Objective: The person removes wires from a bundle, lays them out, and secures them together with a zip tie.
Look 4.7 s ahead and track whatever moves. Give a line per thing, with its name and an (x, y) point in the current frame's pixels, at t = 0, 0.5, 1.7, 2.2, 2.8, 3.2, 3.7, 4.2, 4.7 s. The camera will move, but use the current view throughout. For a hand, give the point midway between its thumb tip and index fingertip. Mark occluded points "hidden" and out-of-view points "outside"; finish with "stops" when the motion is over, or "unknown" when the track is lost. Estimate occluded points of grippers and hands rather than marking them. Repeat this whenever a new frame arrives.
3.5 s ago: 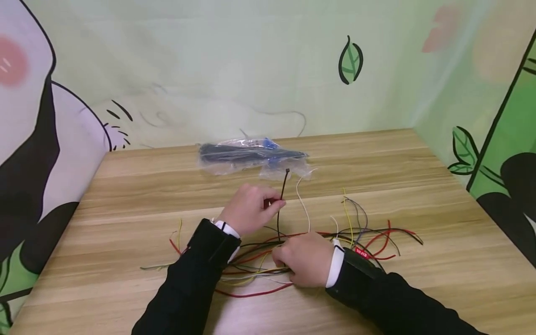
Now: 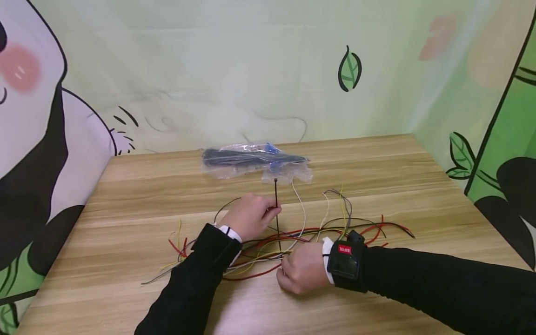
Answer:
black zip tie: (278, 229) (277, 237) (278, 239) (277, 240) (275, 241) (275, 241) (273, 243) (272, 241) (273, 239)
left hand: (276, 209) (277, 217) (276, 218) stops
right hand: (281, 261) (282, 252) (281, 253) (282, 264) (281, 264) (282, 265) (278, 259) (285, 254) (280, 249)

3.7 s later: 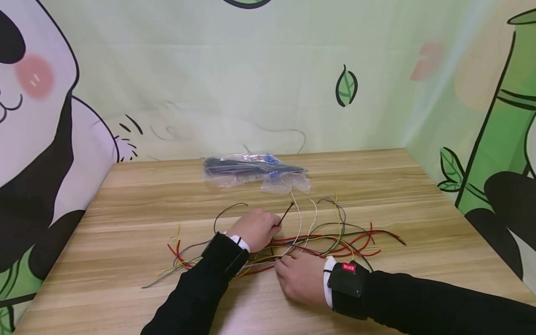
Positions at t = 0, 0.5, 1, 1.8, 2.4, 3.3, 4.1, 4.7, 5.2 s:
black zip tie: (272, 249) (271, 248) (272, 245) (278, 243) (278, 243) (281, 242) (279, 243) (273, 234) (279, 232)
left hand: (275, 226) (275, 226) (273, 228) (273, 219) (273, 219) (273, 225) (274, 220) (267, 204) (278, 215)
right hand: (277, 266) (284, 261) (280, 255) (271, 229) (272, 229) (276, 220) (275, 225) (269, 238) (271, 245)

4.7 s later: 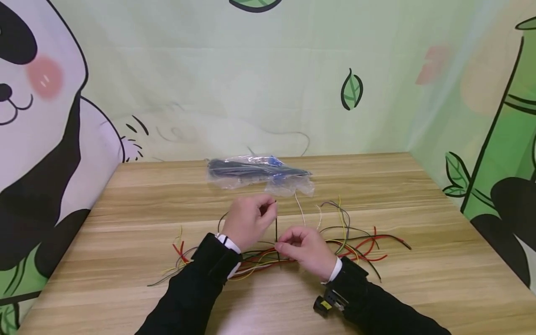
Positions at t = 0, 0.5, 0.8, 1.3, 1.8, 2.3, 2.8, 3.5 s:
black zip tie: (276, 236) (282, 234) (280, 229) (282, 231) (282, 228) (288, 263) (275, 255) (273, 275)
bundle of colored wires: (280, 255) (280, 255) (280, 255) (277, 253) (275, 246) (273, 238) (273, 232) (274, 230)
left hand: (271, 206) (282, 217) (280, 229) (280, 232) (277, 230) (284, 261) (285, 283) (277, 274)

